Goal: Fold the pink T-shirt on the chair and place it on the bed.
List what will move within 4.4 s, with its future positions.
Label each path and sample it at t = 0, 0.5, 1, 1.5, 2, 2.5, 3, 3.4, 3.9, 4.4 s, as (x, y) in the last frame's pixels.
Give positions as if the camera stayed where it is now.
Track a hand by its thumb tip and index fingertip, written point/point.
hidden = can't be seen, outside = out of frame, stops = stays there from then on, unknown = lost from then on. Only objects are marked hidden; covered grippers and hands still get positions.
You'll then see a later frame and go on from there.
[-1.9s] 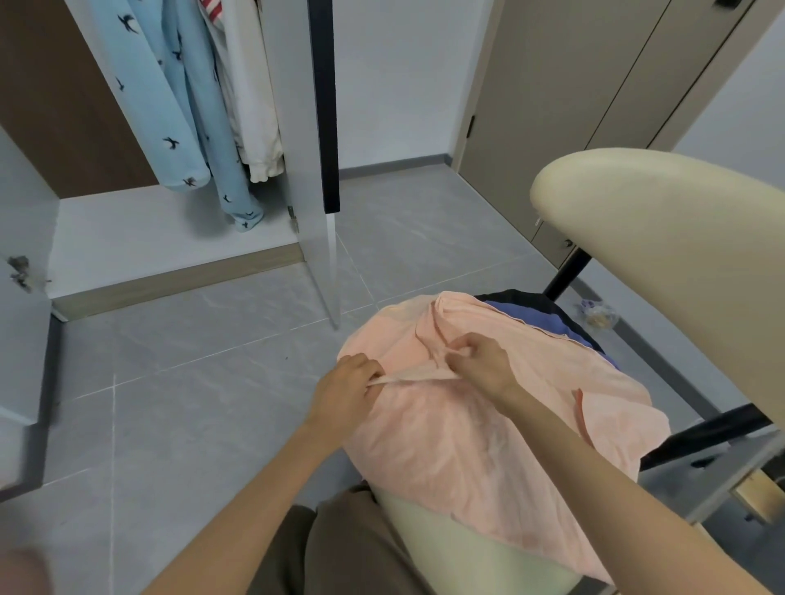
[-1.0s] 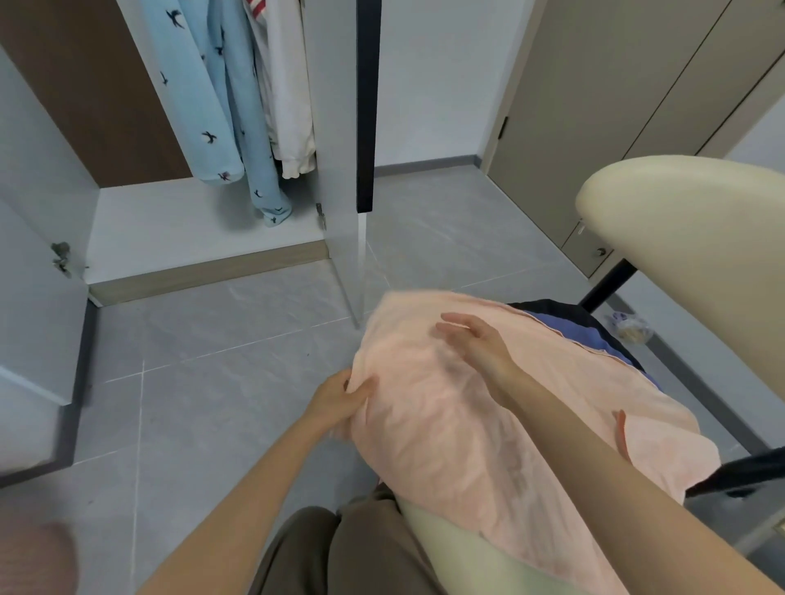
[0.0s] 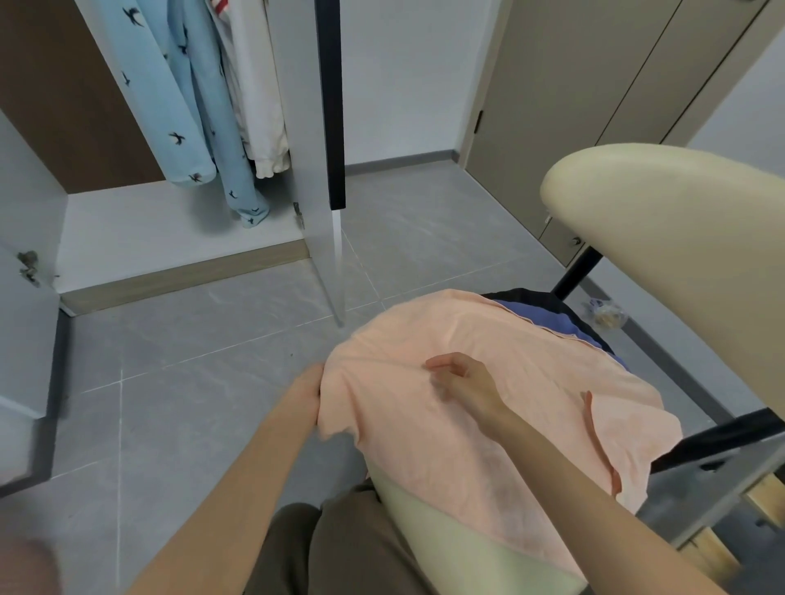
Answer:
pink T-shirt: (509, 405) (487, 409) (511, 411) (532, 408) (508, 408) (490, 398) (481, 426) (483, 431) (462, 426) (468, 421)
left hand: (341, 368)/(351, 371) (326, 324)/(335, 326) (341, 336)/(353, 319) (354, 361)/(351, 364) (274, 323)/(292, 309) (305, 317)/(295, 287) (393, 344)/(399, 317) (382, 369)/(373, 345) (363, 384)/(355, 396) (339, 354)/(352, 353)
right hand: (440, 380)/(427, 367) (324, 446)/(348, 358) (407, 346)/(402, 354) (446, 303)/(444, 326) (365, 370)/(370, 382) (387, 383)/(366, 369) (460, 366)/(445, 346) (439, 360)/(416, 350) (399, 348)/(399, 356) (380, 325)/(387, 324)

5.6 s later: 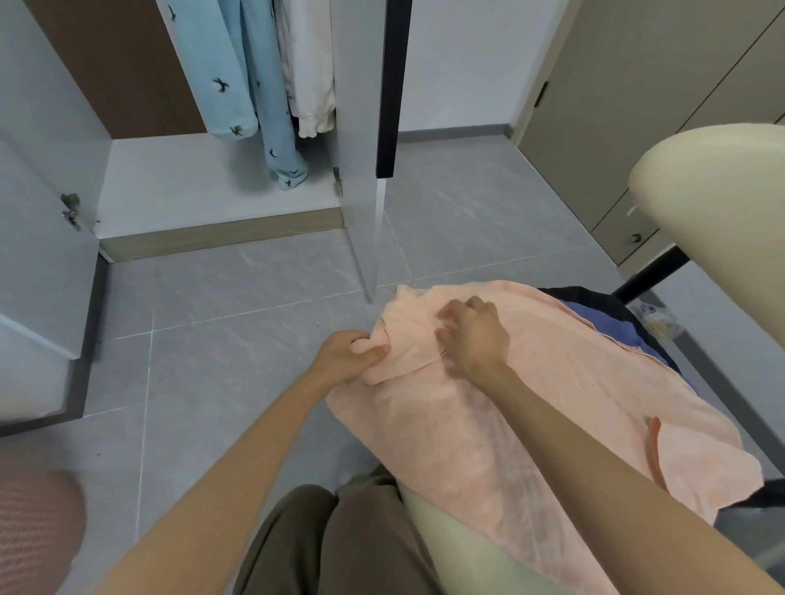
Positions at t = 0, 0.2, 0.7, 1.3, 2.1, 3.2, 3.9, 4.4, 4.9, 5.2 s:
pink T-shirt: (497, 423) (501, 420) (547, 454) (599, 456) (592, 452) (608, 462) (625, 474) (621, 471) (641, 484) (664, 481)
left hand: (388, 346)/(378, 355) (393, 359)/(390, 338) (452, 383)/(464, 333) (609, 507)/(634, 444) outside/(706, 590) (636, 520)/(607, 507) outside/(691, 594) (564, 437)/(532, 384) (578, 407)/(557, 406) (578, 394)/(547, 346)
right hand: (446, 329)/(442, 315) (452, 320)/(395, 284) (516, 318)/(499, 308) (655, 405)/(646, 374) (732, 476)/(728, 462) (659, 399)/(661, 370) (746, 485)/(756, 455) (699, 487)/(692, 496) (727, 517)/(755, 493) (774, 526)/outside

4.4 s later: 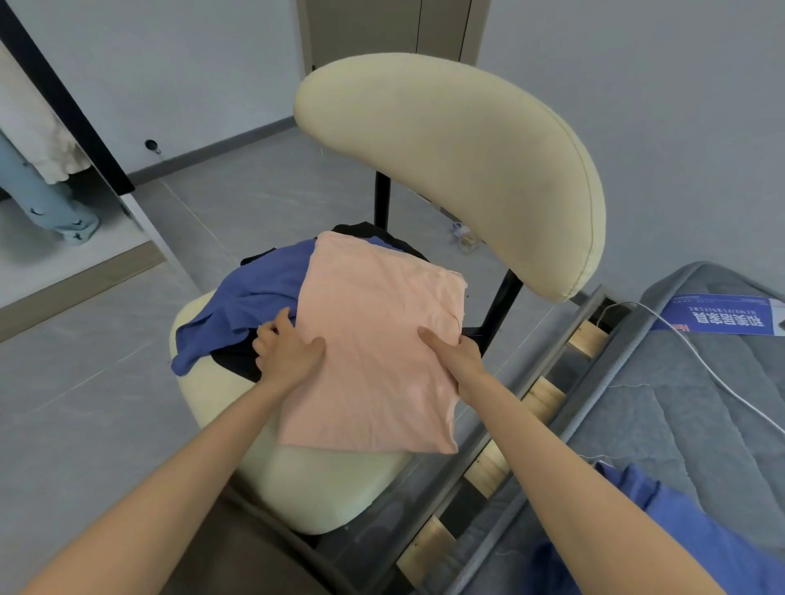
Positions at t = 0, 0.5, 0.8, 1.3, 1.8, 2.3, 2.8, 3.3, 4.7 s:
pink T-shirt: (374, 343) (375, 343) (355, 330) (326, 324) (310, 397) (335, 388) (333, 393) (334, 399) outside
left hand: (319, 338)/(289, 311) (314, 311)/(309, 318) (278, 297)/(252, 273) (216, 295)/(241, 296) (195, 311)/(215, 310) (251, 328)/(252, 347) (253, 363)/(253, 377) (242, 361)/(244, 382) (609, 528)/(597, 490)
right hand: (418, 327)/(437, 338) (419, 335)/(445, 313) (414, 322)/(430, 267) (414, 299)/(411, 278) (387, 323)/(411, 306) (390, 336)/(411, 324) (390, 351)/(431, 342) (417, 352)/(424, 375) outside

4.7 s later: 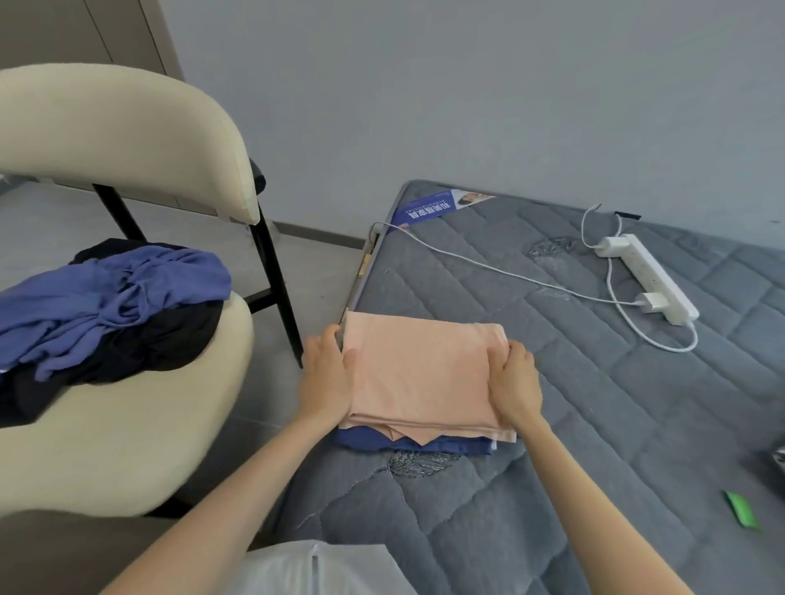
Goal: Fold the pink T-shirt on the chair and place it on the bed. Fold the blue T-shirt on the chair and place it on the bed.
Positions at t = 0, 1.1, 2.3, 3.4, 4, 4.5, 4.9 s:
blue T-shirt with floral embroidery: (104, 301) (104, 301) (14, 309) outside outside outside outside
left hand: (347, 347)/(339, 331) (379, 366)/(383, 334) outside outside unknown
right hand: (497, 349)/(506, 350) (441, 358)/(442, 334) (135, 315)/(129, 306) outside outside unknown

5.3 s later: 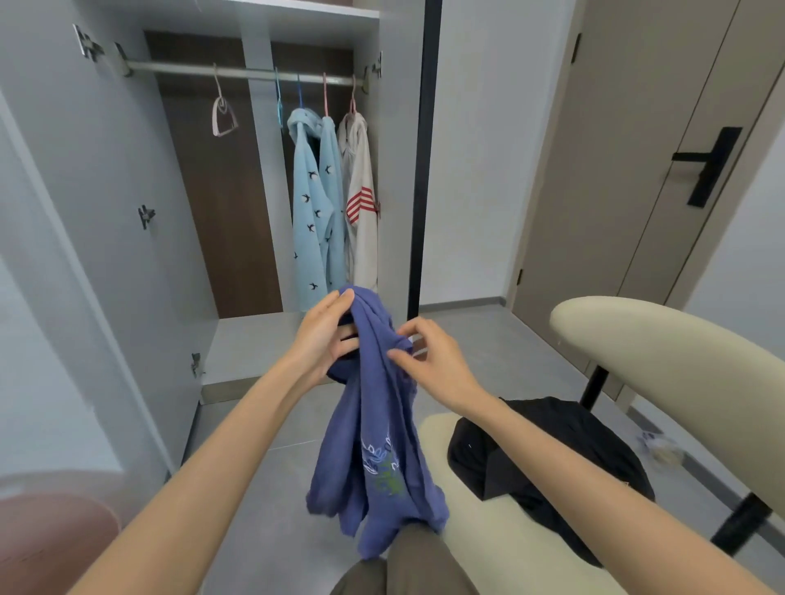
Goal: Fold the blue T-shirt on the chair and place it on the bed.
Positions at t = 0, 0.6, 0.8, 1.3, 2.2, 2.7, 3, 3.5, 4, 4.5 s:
blue T-shirt with floral embroidery: (374, 423) (332, 432) (336, 428) (361, 434) (312, 431) (319, 452) (316, 437) (317, 432) (330, 426) (351, 443)
left hand: (352, 291)/(364, 292) (287, 312)/(298, 324) (292, 335)/(296, 359) (353, 328)/(361, 337) (279, 266)/(299, 270) (187, 340)/(205, 346) (188, 347)/(205, 349) (184, 321)/(204, 326) (187, 277)/(195, 278) (280, 306)/(279, 296)
right hand: (387, 352)/(394, 342) (390, 324)/(381, 323) (384, 299)/(376, 297) (367, 311)/(361, 308) (373, 436)/(390, 440) (393, 345)/(392, 347) (379, 325)/(384, 325) (436, 333)/(426, 335) (436, 308)/(433, 311) (451, 330)/(478, 339)

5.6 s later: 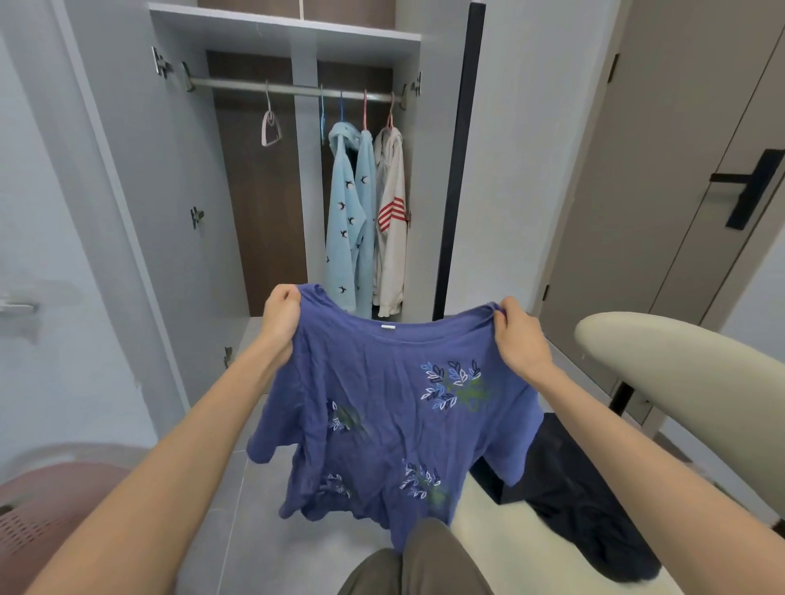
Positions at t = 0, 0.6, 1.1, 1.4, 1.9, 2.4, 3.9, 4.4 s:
blue T-shirt with floral embroidery: (386, 417) (453, 376) (610, 352) (626, 407) (561, 457) (566, 481) (571, 504) (570, 507)
left hand: (293, 293)/(307, 294) (375, 210)/(385, 219) (499, 78)/(510, 80) (516, 152)/(517, 164) (522, 290)/(511, 296) (551, 330)/(545, 336) (584, 377)/(586, 375) (591, 372)/(594, 359)
right hand: (500, 310)/(501, 323) (639, 222)/(615, 216) outside outside (708, 318)/(738, 334) (606, 334)/(613, 350) (590, 389)/(584, 379) (587, 393)/(594, 397)

